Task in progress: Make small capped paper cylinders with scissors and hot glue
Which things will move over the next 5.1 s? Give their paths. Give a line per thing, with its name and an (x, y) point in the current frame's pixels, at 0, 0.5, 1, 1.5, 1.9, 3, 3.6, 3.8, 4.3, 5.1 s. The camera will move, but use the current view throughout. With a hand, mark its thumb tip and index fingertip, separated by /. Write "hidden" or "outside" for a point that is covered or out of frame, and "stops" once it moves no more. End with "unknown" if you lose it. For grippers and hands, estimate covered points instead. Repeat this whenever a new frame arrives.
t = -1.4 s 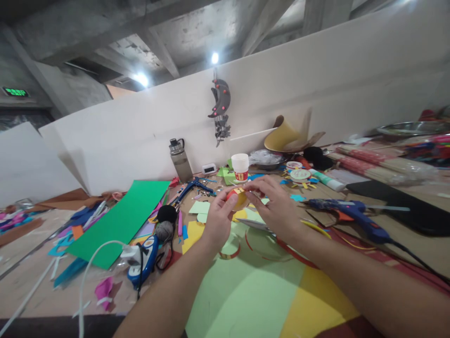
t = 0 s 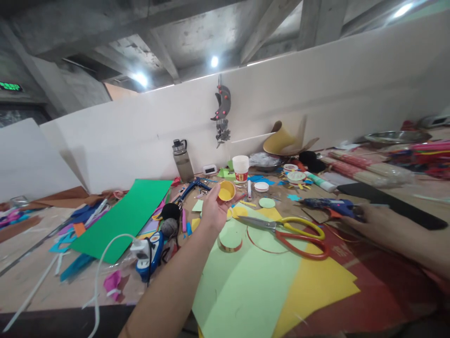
yellow-capped red paper cylinder: (226, 192) (226, 193) (232, 197) (235, 197) (235, 198) (233, 196) (233, 193) (237, 192) (241, 194) (243, 195)
blue hot glue gun: (342, 208) (325, 191) (266, 200) (262, 201) (263, 202) (354, 198) (350, 205) stops
left hand: (219, 183)/(223, 182) (218, 183)/(224, 185) (224, 185)/(227, 186) (229, 186)/(230, 187) (228, 186)/(230, 188) (226, 186)/(229, 187) (227, 185)/(227, 186) (235, 188)/(233, 185) (241, 191)/(242, 187) (243, 194)/(244, 188)
right hand: (340, 213)/(352, 215) (308, 199)/(312, 198) (263, 206)/(258, 197) (261, 208)/(258, 193) (263, 208)/(259, 195) (348, 192)/(365, 217) unknown

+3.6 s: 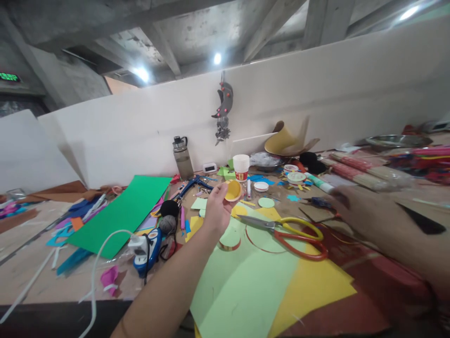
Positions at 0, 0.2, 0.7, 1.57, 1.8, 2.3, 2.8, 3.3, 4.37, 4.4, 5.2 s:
yellow-capped red paper cylinder: (233, 192) (236, 191) (241, 193) (243, 194) (243, 195) (243, 194) (244, 196) (242, 199) stops
left hand: (227, 183)/(227, 185) (234, 186)/(233, 184) (240, 190)/(241, 185) (243, 193)/(244, 187) (244, 192)/(245, 186) (243, 191)/(245, 187) (244, 193)/(246, 187) (241, 189)/(244, 191) (245, 193)/(241, 194) (245, 193)/(241, 194) (237, 190)/(239, 190)

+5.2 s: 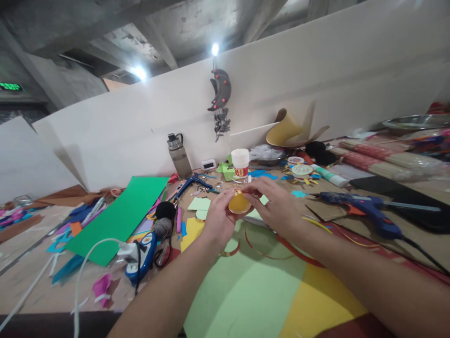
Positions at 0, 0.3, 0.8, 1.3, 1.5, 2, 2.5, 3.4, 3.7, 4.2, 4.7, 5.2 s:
left hand: (234, 190)/(236, 189) (222, 184)/(236, 186) (230, 187)/(241, 187) (233, 188)/(242, 187) (233, 187)/(242, 186) (235, 188)/(243, 188) (238, 190)/(244, 190) (234, 190)/(243, 192) (234, 192)/(242, 192) (236, 192)/(242, 193) stops

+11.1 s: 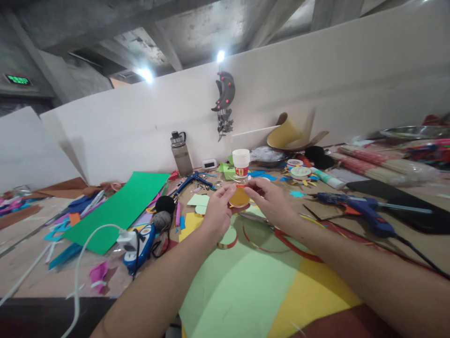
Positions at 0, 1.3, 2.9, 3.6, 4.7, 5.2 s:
yellow-capped red paper cylinder: (239, 197) (228, 189) (213, 182) (209, 182) (216, 185) (224, 205)
red and yellow handled scissors: (271, 224) (271, 224) (270, 221) (293, 207) (296, 228) (296, 228)
green-capped red paper cylinder: (228, 238) (228, 238) (228, 238) (228, 238) (239, 227) (246, 228)
left hand: (236, 184)/(237, 187) (219, 177)/(230, 180) (204, 174)/(214, 174) (201, 173)/(207, 175) (212, 173)/(216, 177) (233, 194)/(232, 195)
right hand: (245, 187)/(244, 189) (240, 197)/(241, 182) (290, 230)/(276, 214) (285, 211)/(283, 205) (230, 209)/(236, 225) (240, 218)/(243, 214)

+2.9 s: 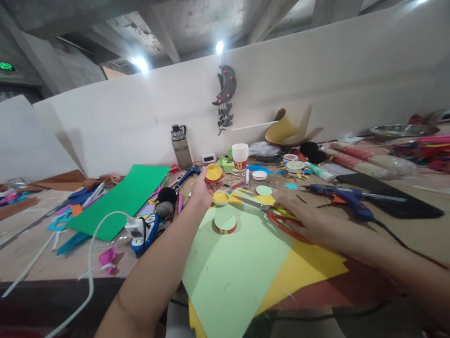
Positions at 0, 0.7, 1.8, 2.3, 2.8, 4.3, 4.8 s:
yellow-capped red paper cylinder: (214, 174) (210, 174) (216, 177) (224, 195) (227, 213) (230, 213) (240, 182)
red and yellow handled scissors: (266, 208) (287, 196) (290, 213) stops
green-capped red paper cylinder: (225, 222) (225, 222) (238, 214) (245, 216) (253, 207) hidden (253, 209)
left hand: (205, 166)/(214, 166) (202, 166)/(207, 167) (213, 165)/(217, 169) (233, 185)/(231, 186) (237, 203)/(234, 205) (220, 206)/(221, 189) unknown
right hand: (284, 217)/(272, 203) (280, 200)/(278, 195) (230, 199)/(235, 213) (239, 206)/(241, 203) (257, 218)/(244, 196) (237, 223)/(233, 209) (241, 191)/(240, 175)

